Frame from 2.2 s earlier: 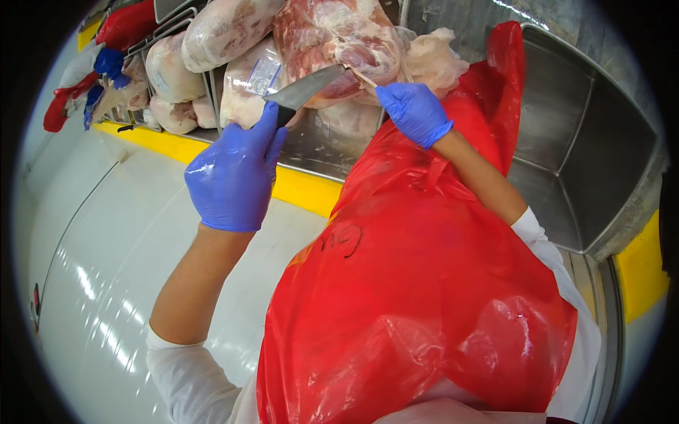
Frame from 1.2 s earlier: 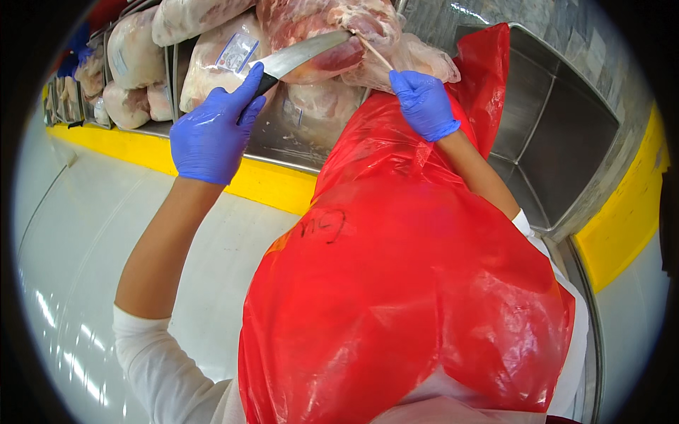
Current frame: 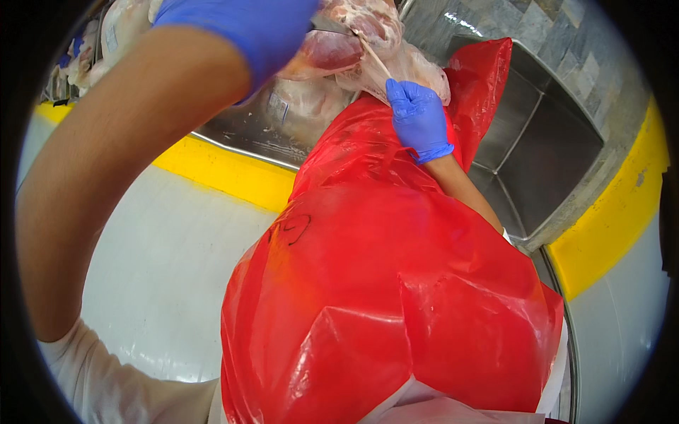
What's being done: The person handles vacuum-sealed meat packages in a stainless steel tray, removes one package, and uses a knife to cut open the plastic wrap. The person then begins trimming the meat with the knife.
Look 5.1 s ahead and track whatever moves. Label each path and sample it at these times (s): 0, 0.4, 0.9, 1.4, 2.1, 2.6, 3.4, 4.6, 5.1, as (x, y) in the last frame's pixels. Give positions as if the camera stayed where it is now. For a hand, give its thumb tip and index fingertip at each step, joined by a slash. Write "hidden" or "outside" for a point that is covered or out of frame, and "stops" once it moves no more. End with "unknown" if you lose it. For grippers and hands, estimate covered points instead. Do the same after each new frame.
black-handled knife: (327, 24) (305, 44) (282, 45) (278, 70) (279, 66) (280, 73) (276, 71) (264, 93) (253, 54)
unwrapped pork leg: (342, 32) (342, 32) (342, 32) (342, 32) (342, 32) (342, 32) (342, 32) (280, 27) outside
loose clear plastic wrap: (400, 70) (415, 66) (408, 66) (402, 53) (394, 61) (399, 54) (385, 56) (367, 47) outside
left hand: (303, 24)/(308, 7) (277, 87)/(287, 60) (255, 92)/(258, 61) (260, 116)/(254, 89) (268, 109)/(260, 84) (274, 113)/(265, 90) (271, 114)/(260, 91) (283, 128)/(262, 113) (262, 108)/(245, 98)
right hand: (394, 81)/(398, 99) (412, 82)/(412, 102) (435, 69)/(446, 76) (353, 80)/(390, 46) (390, 74)/(379, 64) (403, 71)/(420, 54) (374, 63)/(378, 59) (356, 23)/(387, 30) outside

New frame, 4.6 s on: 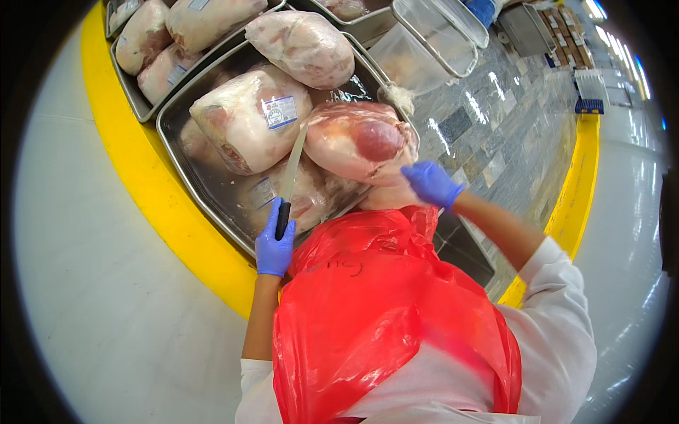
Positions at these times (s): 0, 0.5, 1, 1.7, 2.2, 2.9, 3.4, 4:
black-handled knife: (290, 182) (328, 147) (428, 77) (465, 68) (465, 78) (432, 87) (445, 74) (404, 87)
unwrapped pork leg: (355, 141) (383, 103) (394, 105) stops
loose clear plastic wrap: (395, 188) (433, 143) (434, 135) (427, 125) (433, 117) (429, 121) (433, 120) (427, 123)
left hand: (293, 223)/(276, 200) (317, 198)/(300, 179) (413, 90)/(411, 62) (455, 58)/(458, 51) (459, 70)/(459, 62) (424, 82)/(426, 66) (446, 66)/(439, 54) (394, 80)/(393, 63)
right hand: (402, 169)/(410, 181) (443, 94)/(448, 109) (440, 94)/(437, 106) (443, 112)/(434, 123) (441, 117)/(431, 126) (448, 123)/(433, 128) (449, 124)/(436, 124) (448, 127)/(433, 129)

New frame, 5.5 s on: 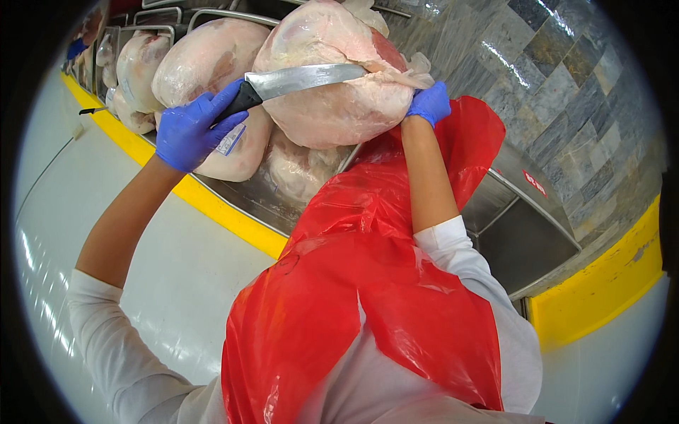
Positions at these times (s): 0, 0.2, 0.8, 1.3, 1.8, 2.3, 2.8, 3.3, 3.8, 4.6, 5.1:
black-handled knife: (286, 81) (286, 80) (311, 53) (292, 78) (291, 81) (275, 97) (262, 137) (263, 110) (293, 37) (306, 109) (296, 90)
unwrapped pork leg: (332, 76) (332, 76) (332, 76) (332, 76) (332, 76) (336, 79) (324, 102) (334, 84) (342, 83) stops
loose clear plastic wrap: (416, 74) (418, 73) (416, 72) (414, 74) (414, 77) (428, 93) (426, 121) (436, 81) (422, 60) (416, 65) (420, 67)
left hand: (236, 116)/(242, 83) (235, 115)/(242, 83) (236, 87)/(274, 42) (223, 113)/(245, 76) (236, 118)/(248, 82) (230, 152)/(225, 118) (248, 195)/(228, 170) (218, 165)/(208, 133) (204, 69)/(229, 19) (269, 161)/(261, 125) (247, 133)/(241, 102)
right hand: (433, 83)/(427, 85) (432, 83)/(427, 86) (435, 86)/(427, 84) (427, 88)/(425, 93) (424, 86)/(415, 91) (431, 93)/(436, 94) (421, 151)/(431, 163) (455, 61)/(456, 64) (430, 40)/(426, 54) (445, 61)/(441, 67) (449, 55)/(439, 61)

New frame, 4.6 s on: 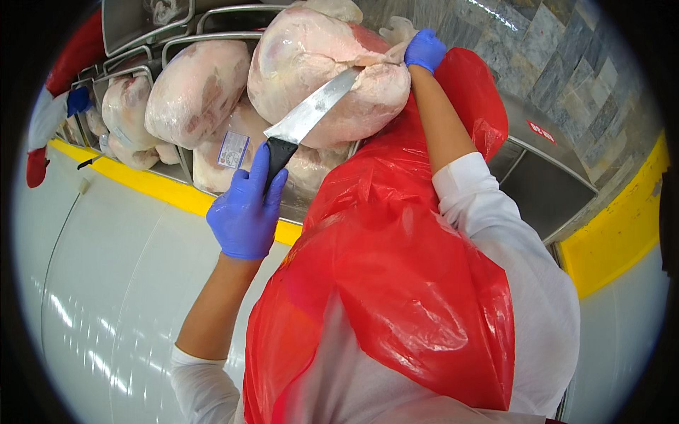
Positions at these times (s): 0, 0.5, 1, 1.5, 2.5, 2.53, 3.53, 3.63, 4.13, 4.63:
black-handled knife: (302, 120) (288, 109) (299, 108) (286, 122) (324, 110) (322, 113) (319, 170) (316, 166) (304, 173) (278, 174)
unwrapped pork leg: (329, 77) (329, 77) (329, 77) (329, 77) (329, 77) (329, 77) (328, 75) (331, 69) (323, 103) (293, 83)
loose clear plastic wrap: (398, 40) (402, 42) (425, 53) (429, 70) (425, 88) (425, 85) (396, 46) (400, 37) (390, 82) (347, 53)
left hand: (280, 175)/(265, 146) (255, 161)/(240, 133) (263, 162)/(254, 130) (255, 173)/(242, 136) (307, 156)/(289, 127) (308, 155)/(290, 126) (328, 218)/(309, 206) (327, 212)/(311, 200) (327, 210)/(316, 200) (320, 205)/(312, 203)
right hand: (425, 30)/(422, 36) (427, 24)/(418, 31) (455, 58)/(454, 82) (453, 70)/(453, 87) (435, 116)/(442, 131) (439, 113)/(445, 128) (401, 63)/(410, 49) (410, 54)/(407, 42) (397, 100)/(409, 89) (352, 59)/(375, 49)

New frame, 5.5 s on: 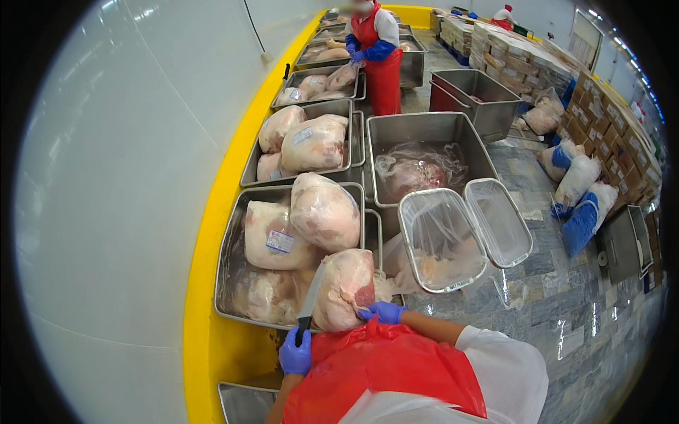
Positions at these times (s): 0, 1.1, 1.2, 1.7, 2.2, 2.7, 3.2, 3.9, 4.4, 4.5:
black-handled knife: (311, 300) (490, 165) (488, 103) (437, 104) (301, 292) (305, 277) (320, 264) (354, 268) (347, 273) (336, 275)
loose clear plastic wrap: (380, 294) (382, 293) (382, 290) (382, 288) (379, 290) (380, 296) (384, 301) (378, 312) (364, 319) (398, 333)
left hand: (307, 333)/(297, 329) (456, 184)/(459, 191) (464, 153)/(475, 166) (425, 123)/(462, 136) (296, 327)/(288, 321) (300, 314)/(292, 307) (302, 301)/(298, 293) (320, 290)/(322, 277) (316, 297)/(309, 291) (302, 297)/(297, 294)
right hand: (360, 314)/(364, 318) (362, 315)/(361, 320) (362, 314)/(361, 319) (369, 314)/(364, 316) (361, 311)/(371, 321) (363, 315)/(370, 323) (364, 325)/(367, 324) (364, 328)/(367, 328) (364, 319)/(362, 327) (361, 319)/(358, 326)

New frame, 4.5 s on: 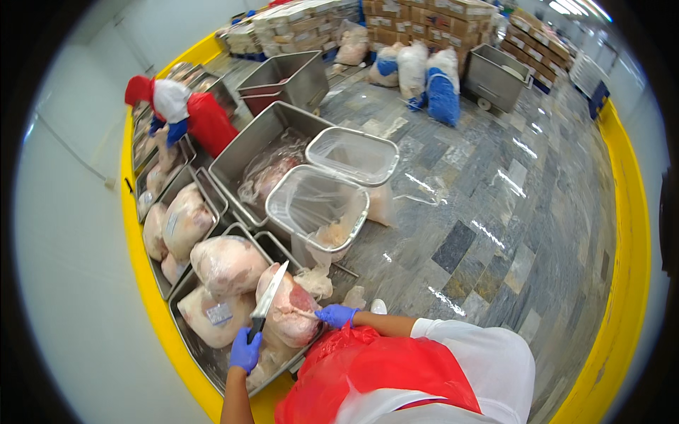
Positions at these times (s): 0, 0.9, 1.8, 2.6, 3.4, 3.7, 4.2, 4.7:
black-handled knife: (265, 301) (257, 291) (254, 295) (256, 309) (299, 325) (299, 335) (284, 324) (309, 320)
unwrapped pork leg: (289, 305) (289, 308) (287, 304) (288, 303) (307, 297) (308, 298) (299, 312) (308, 318)
loose clear plastic wrap: (353, 299) (332, 315) (324, 304) (320, 306) (353, 305) (356, 308) (342, 313) (347, 314)
left hand: (258, 336)/(254, 338) (233, 304)/(237, 295) (228, 299)/(233, 286) (234, 312)/(227, 307) (281, 343)/(292, 329) (281, 358)/(290, 343) (263, 342)/(270, 328) (295, 322)/(296, 315)
right hand: (315, 315)/(322, 321) (331, 317)/(337, 316) (323, 296)/(326, 306) (318, 291)/(323, 303) (338, 333)/(344, 338) (343, 334)/(348, 341) (346, 299)/(347, 308) (346, 316)/(351, 324)

